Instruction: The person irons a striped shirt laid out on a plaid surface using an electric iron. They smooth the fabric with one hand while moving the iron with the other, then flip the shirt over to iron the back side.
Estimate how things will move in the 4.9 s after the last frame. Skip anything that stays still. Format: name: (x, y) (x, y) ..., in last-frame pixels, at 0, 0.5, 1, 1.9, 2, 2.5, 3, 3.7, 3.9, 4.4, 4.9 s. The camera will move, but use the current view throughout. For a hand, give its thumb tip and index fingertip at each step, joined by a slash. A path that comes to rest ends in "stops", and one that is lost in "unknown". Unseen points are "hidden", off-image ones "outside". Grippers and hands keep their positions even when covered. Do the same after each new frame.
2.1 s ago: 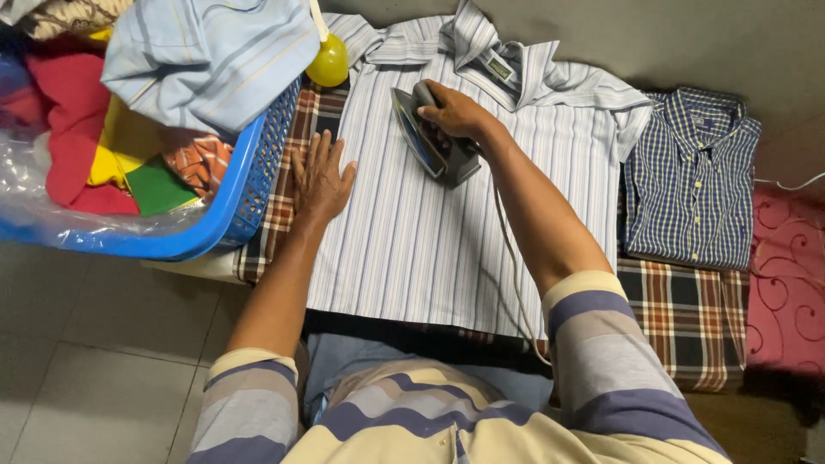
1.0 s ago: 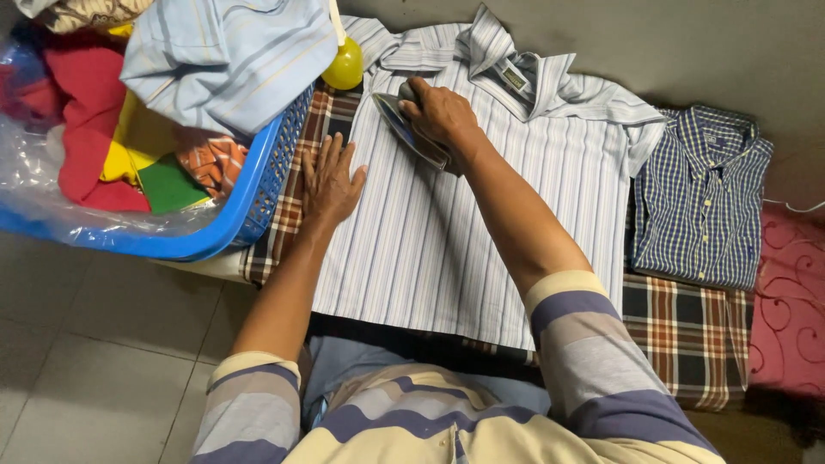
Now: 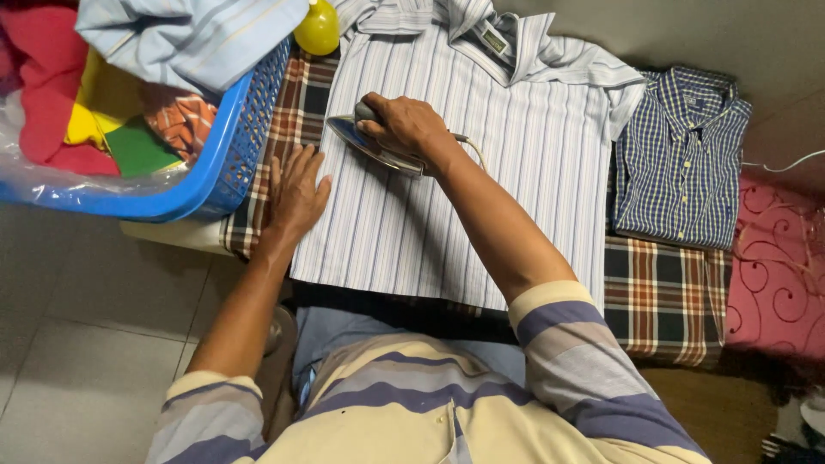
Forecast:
grey electric iron: (379, 139) (371, 172) (368, 200) (376, 241) (378, 245) (380, 262) (388, 292) (508, 223) (510, 210) (510, 162) (513, 128)
left hand: (329, 178)/(323, 156) (309, 254)/(300, 238) (298, 256)/(293, 238) (291, 241)/(293, 229) (293, 240)/(295, 228) (297, 239)/(298, 227) (303, 226)/(304, 215) (461, 250)/(448, 219) (476, 267)/(465, 226) (472, 275)/(464, 233) (468, 276)/(466, 230)
right hand: (363, 124)/(366, 108) (356, 165)/(356, 147) (352, 193)/(356, 177) (359, 240)/(368, 226) (361, 244)/(370, 230) (365, 263)/(372, 253) (376, 302)/(376, 284) (505, 208)/(512, 186) (502, 192)/(511, 172) (507, 136)/(517, 120) (511, 91)/(523, 85)

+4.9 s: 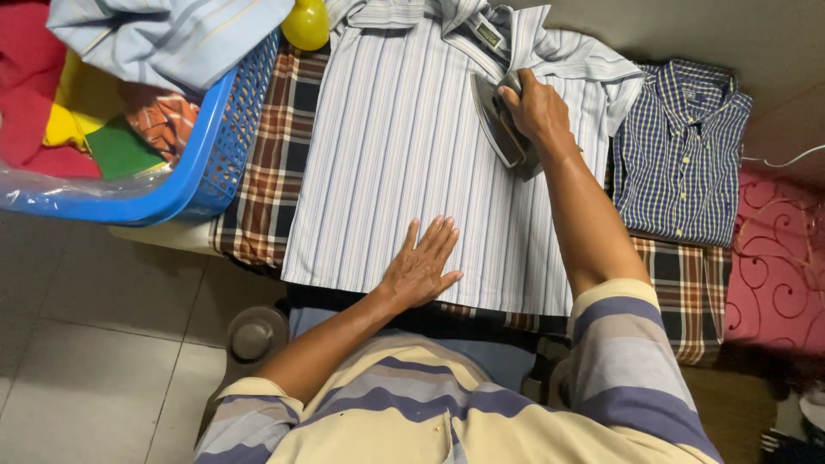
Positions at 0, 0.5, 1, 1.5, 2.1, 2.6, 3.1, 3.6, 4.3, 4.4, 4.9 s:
grey electric iron: (507, 125) (517, 133) (522, 152) (530, 157) (544, 167) (549, 168) (552, 173) (562, 177) (573, 187) (573, 187) (580, 232)
left hand: (461, 276)/(459, 230) (461, 275)/(458, 230) (470, 264)/(464, 227) (492, 264)/(484, 225) (492, 264)/(484, 226) (489, 263)/(482, 227) (489, 263)/(481, 227) (488, 264)/(482, 226) (488, 264)/(481, 227) (488, 263)/(481, 226) (463, 258)/(459, 231)
right hand: (504, 87)/(517, 80) (514, 95)/(528, 91) (523, 109)/(534, 111) (536, 118)/(546, 121) (553, 131)/(557, 132) (562, 129)/(561, 128) (567, 134)/(565, 134) (586, 138)/(578, 144) (608, 148)/(600, 157) (608, 148)/(600, 156) (598, 200)/(592, 208)

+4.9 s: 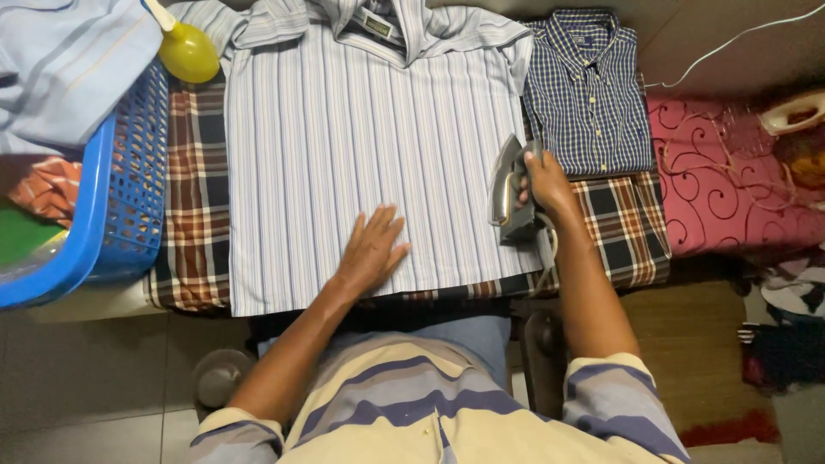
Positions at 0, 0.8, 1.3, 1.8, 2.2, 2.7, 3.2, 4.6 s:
grey electric iron: (517, 191) (607, 232) (615, 224) stops
white and blue striped shirt: (374, 157) (374, 157) (383, 156) (379, 162) (381, 199) (378, 254) (380, 236) (369, 186)
left hand: (412, 245)/(403, 220) (244, 251)/(218, 236) (240, 247)/(236, 252) (223, 248)/(221, 251) (209, 302)/(208, 302) (219, 400)/(212, 427) (288, 208)/(274, 183) (252, 66)/(244, 48)
right hand: (523, 157)/(521, 165) (617, 211)/(613, 197) (529, 228)/(550, 214) (551, 225)/(548, 228) (573, 260)/(566, 264) (554, 340)/(563, 359) (487, 200)/(486, 194) (439, 45)/(444, 35)

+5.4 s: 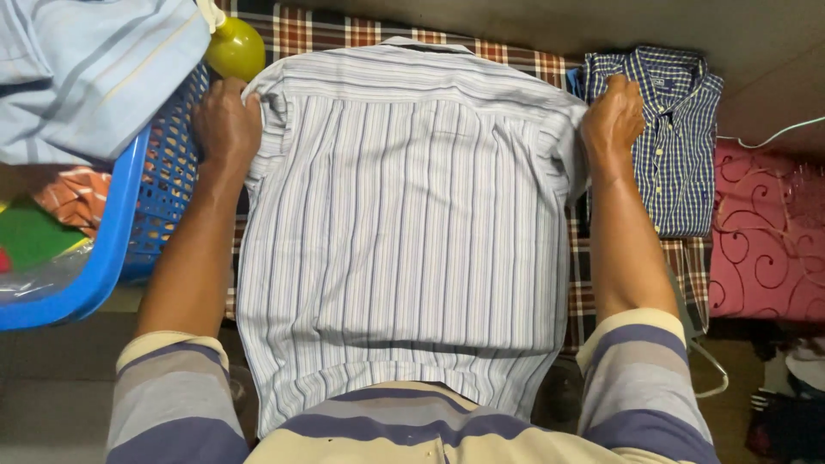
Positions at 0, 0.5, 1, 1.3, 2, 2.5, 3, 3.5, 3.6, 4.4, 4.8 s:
white and blue striped shirt: (406, 226) (405, 227) (409, 224) (411, 224) (409, 223) (409, 217) (414, 217) (403, 210) (403, 210) (387, 224) (398, 231)
left hand: (253, 95)/(244, 88) (230, 111)/(240, 87) (243, 111)/(240, 108) (224, 77)/(221, 58) (311, 105)/(292, 72) (324, 99)/(321, 74) (312, 61)/(317, 41) (331, 133)/(324, 109) (319, 153)/(306, 124) (224, 218)/(218, 205) (231, 150)/(233, 141)
right hand: (611, 101)/(611, 83) (578, 125)/(580, 99) (602, 137)/(602, 133) (655, 112)/(646, 97) (534, 95)/(540, 85) (511, 103)/(524, 81) (511, 79)/(516, 80) (507, 128)/(514, 108) (505, 165)/(515, 143) (528, 281)/(543, 264) (534, 295)/(547, 277)

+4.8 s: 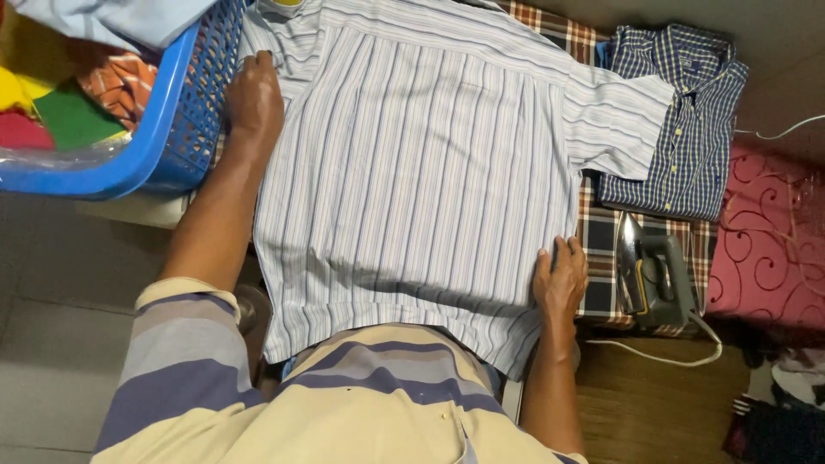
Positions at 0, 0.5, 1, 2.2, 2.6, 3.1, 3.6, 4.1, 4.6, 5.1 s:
grey electric iron: (655, 273) (655, 273) (655, 273) (655, 273) (655, 273) (655, 273) (647, 265) (658, 285) (562, 212) (550, 172)
left hand: (263, 74)/(266, 65) (280, 94)/(261, 75) (286, 105)/(284, 99) (271, 249)/(250, 239) (386, 325)/(392, 286) (418, 304)/(429, 289) (454, 270)/(460, 242) (466, 212)/(469, 180) (471, 200)/(468, 165) (468, 200)/(466, 165)
right hand: (545, 252)/(559, 238) (562, 244)/(569, 233) (567, 210)/(577, 206) (537, 317)/(542, 324) (472, 339)/(474, 314) (505, 317)/(507, 304) (657, 258)/(688, 260) (663, 275)/(694, 291) (569, 196)/(587, 189) (550, 146)/(572, 146)

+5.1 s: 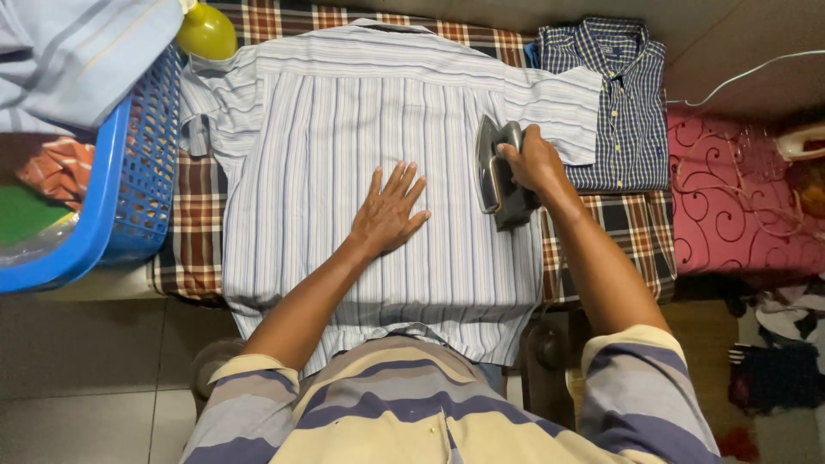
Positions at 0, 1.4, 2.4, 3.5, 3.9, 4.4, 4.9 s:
grey electric iron: (504, 173) (499, 152) (455, 150) (416, 159) (405, 149) (395, 141) (373, 133)
left hand: (431, 214)/(423, 181) (428, 214)/(423, 182) (404, 119)/(388, 90) (302, 82)/(294, 74) (290, 72)/(292, 73) (291, 68)/(290, 67) (283, 70)/(264, 58)
right hand: (499, 149)/(519, 145) (499, 119)/(514, 112) (453, 115)/(461, 98) (412, 126)/(417, 110) (398, 122)/(401, 102) (377, 112)/(381, 92) (354, 100)/(356, 81)

